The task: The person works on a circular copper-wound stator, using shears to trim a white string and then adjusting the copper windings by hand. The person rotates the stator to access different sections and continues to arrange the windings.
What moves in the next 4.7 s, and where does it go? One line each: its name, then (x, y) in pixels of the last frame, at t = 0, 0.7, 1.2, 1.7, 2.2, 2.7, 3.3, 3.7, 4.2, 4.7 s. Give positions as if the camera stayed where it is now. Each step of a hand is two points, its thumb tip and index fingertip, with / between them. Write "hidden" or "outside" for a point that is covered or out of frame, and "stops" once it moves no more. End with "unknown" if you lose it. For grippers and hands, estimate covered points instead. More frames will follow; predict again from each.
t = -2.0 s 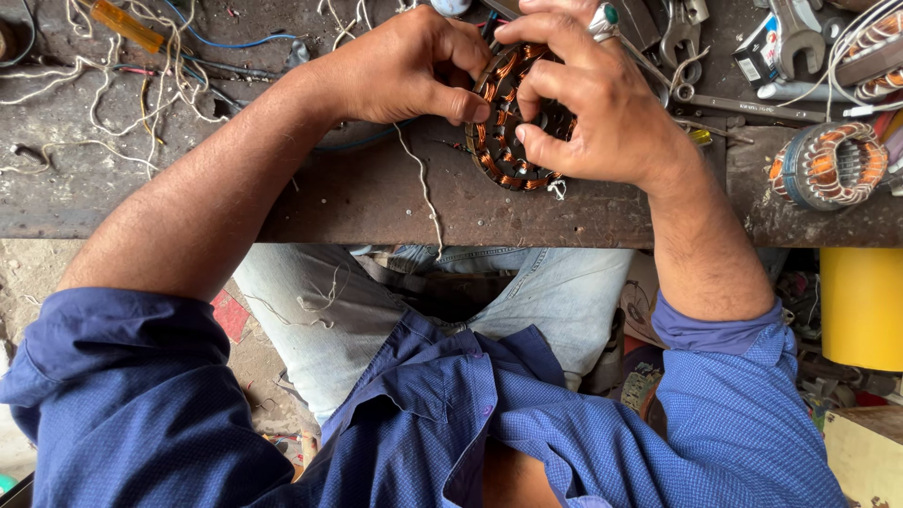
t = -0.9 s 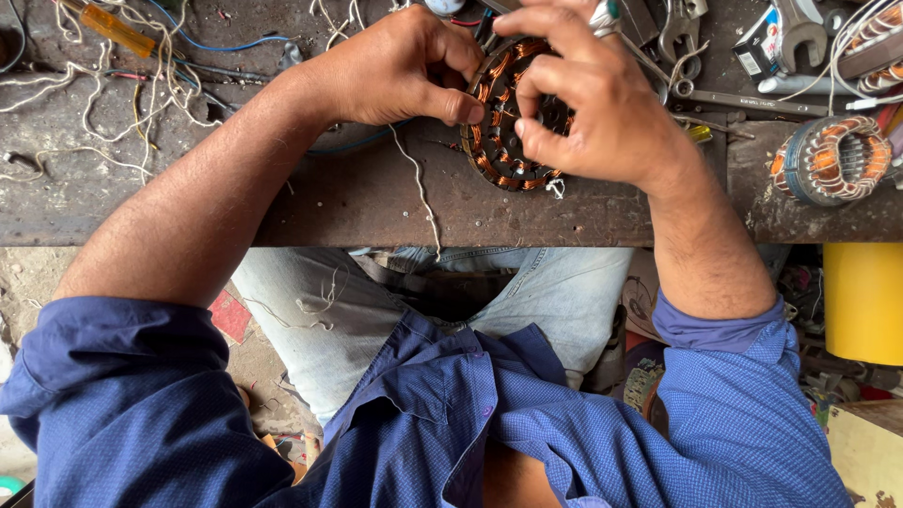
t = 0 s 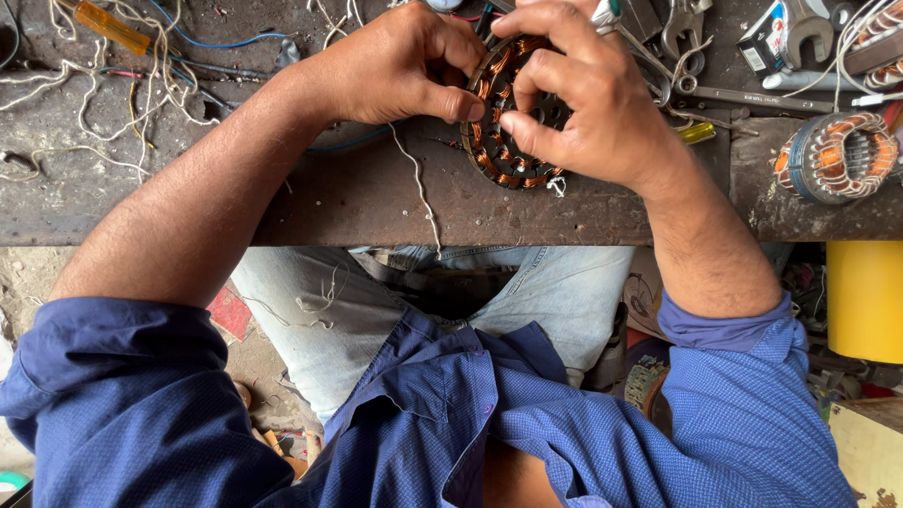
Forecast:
right hand: (509, 114)/(539, 109) (515, 101)/(527, 91) (535, 90)/(527, 75) (511, 111)/(519, 102) (514, 89)/(528, 83) (512, 108)/(532, 97) (565, 50)/(576, 54) outside (613, 23)/(602, 18) (550, 56)/(578, 12)

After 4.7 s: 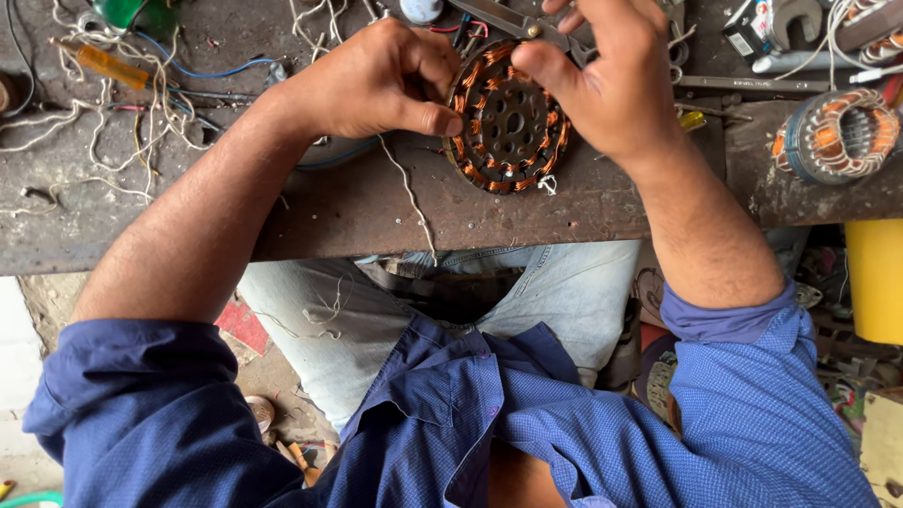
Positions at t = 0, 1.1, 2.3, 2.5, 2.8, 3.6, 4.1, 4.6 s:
left hand: (451, 133)/(439, 113) (453, 108)/(471, 105) (459, 99)/(465, 100) (458, 103)/(473, 99) (463, 109)/(465, 105) (468, 102)/(469, 105) (471, 89)/(476, 90) (463, 91)/(474, 93)
right hand: (514, 58)/(541, 13) (504, 32)/(532, 53) (501, 29)/(520, 42) (499, 31)/(520, 42) (499, 31)/(523, 43) (499, 30)/(523, 44) (501, 35)/(520, 41) (527, 118)/(496, 34)

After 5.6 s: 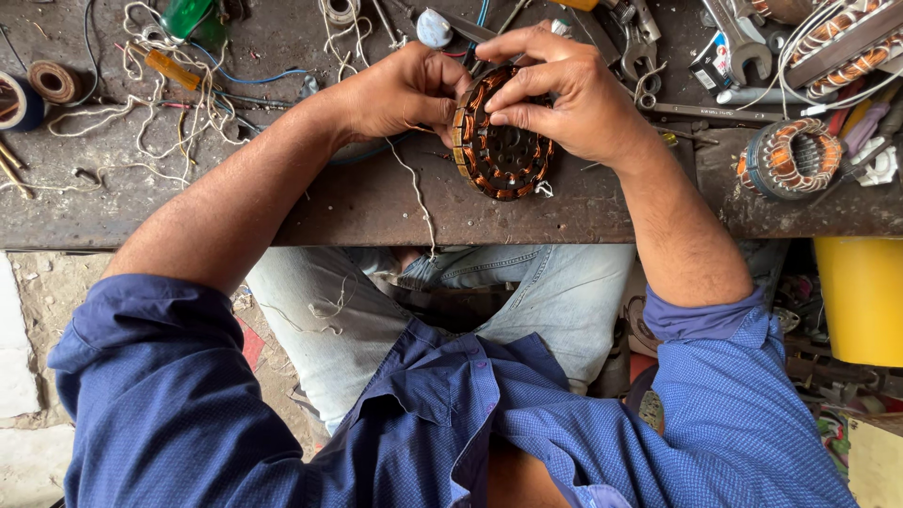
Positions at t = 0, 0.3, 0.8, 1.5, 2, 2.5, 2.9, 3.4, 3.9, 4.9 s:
left hand: (468, 116)/(471, 114) (472, 123)/(474, 121) (470, 115)/(475, 115) (465, 94)/(479, 92) (462, 125)/(471, 118) (453, 93)/(483, 67) (444, 40)/(450, 42) unknown
right hand: (495, 122)/(491, 105) (491, 125)/(490, 98) (506, 55)/(507, 23) (511, 50)/(534, 57) (510, 56)/(534, 62) (513, 52)/(538, 57) (515, 56)/(538, 63) (518, 49)/(542, 58) stops

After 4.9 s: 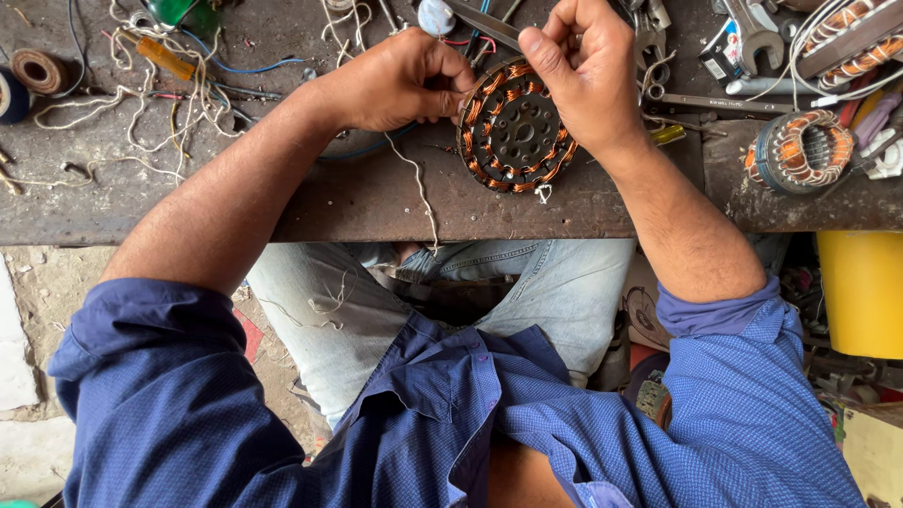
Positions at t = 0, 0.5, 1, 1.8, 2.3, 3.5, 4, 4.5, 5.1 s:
left hand: (465, 113)/(474, 106) (456, 110)/(461, 107) (453, 96)/(471, 99) (470, 117)/(465, 107) (467, 119)/(468, 101) (466, 120)/(472, 102) (465, 98)/(485, 96) (472, 109)/(484, 107) (454, 127)/(467, 115)
right hand: (522, 36)/(547, 42) (504, 124)/(487, 94) (496, 103)/(499, 93) (497, 83)/(511, 76) (549, 62)/(544, 61) (504, 104)/(509, 93) (503, 119)/(504, 106) (495, 135)/(489, 113) (519, 127)/(505, 70)

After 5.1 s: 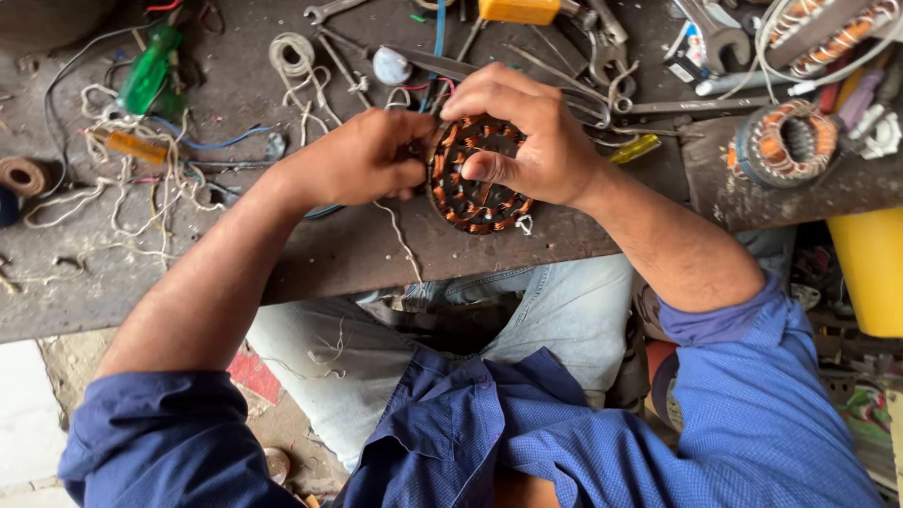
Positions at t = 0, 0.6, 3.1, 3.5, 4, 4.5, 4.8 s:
circular copper-wound stator disc: (483, 172) (471, 177) (498, 221) (498, 248) (522, 234) (517, 244) (517, 234)
left hand: (416, 174)/(429, 159) (416, 145)/(415, 128) (328, 187)/(305, 173) (410, 318)/(399, 306) (382, 305)/(371, 314) (459, 225)/(456, 184) (468, 216)/(473, 190)
right hand: (468, 181)/(452, 120) (477, 156)/(462, 116) (477, 155)/(496, 150) (509, 219)/(523, 207) (560, 197)/(561, 189) (549, 171)/(539, 181) (552, 170)/(549, 174)

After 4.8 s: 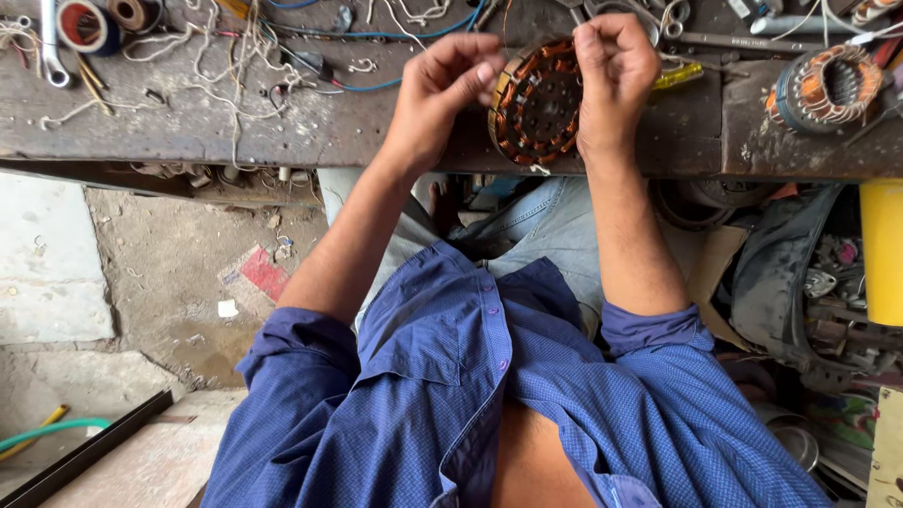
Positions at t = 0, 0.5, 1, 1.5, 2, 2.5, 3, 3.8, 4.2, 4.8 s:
circular copper-wound stator disc: (539, 104) (532, 100) (537, 102) (536, 100) (532, 94) (528, 95) (524, 100) (523, 93) (506, 84) (507, 81)
left hand: (491, 72)/(501, 47) (491, 60)/(493, 65) (493, 61)/(505, 60) (492, 48)/(501, 53) (490, 47)/(495, 47) (483, 43)/(490, 47) (487, 52)/(493, 36) (507, 95)/(501, 58) (491, 87)/(482, 51) (495, 114)/(496, 69)
right hand: (587, 29)/(584, 39) (576, 39)/(578, 37) (557, 55)/(576, 35) (543, 59)/(570, 31) (530, 73)/(557, 21) (520, 74)/(526, 64) (519, 72)/(519, 61) (532, 68)/(536, 51) (522, 73)/(505, 54) (527, 72)/(516, 55)

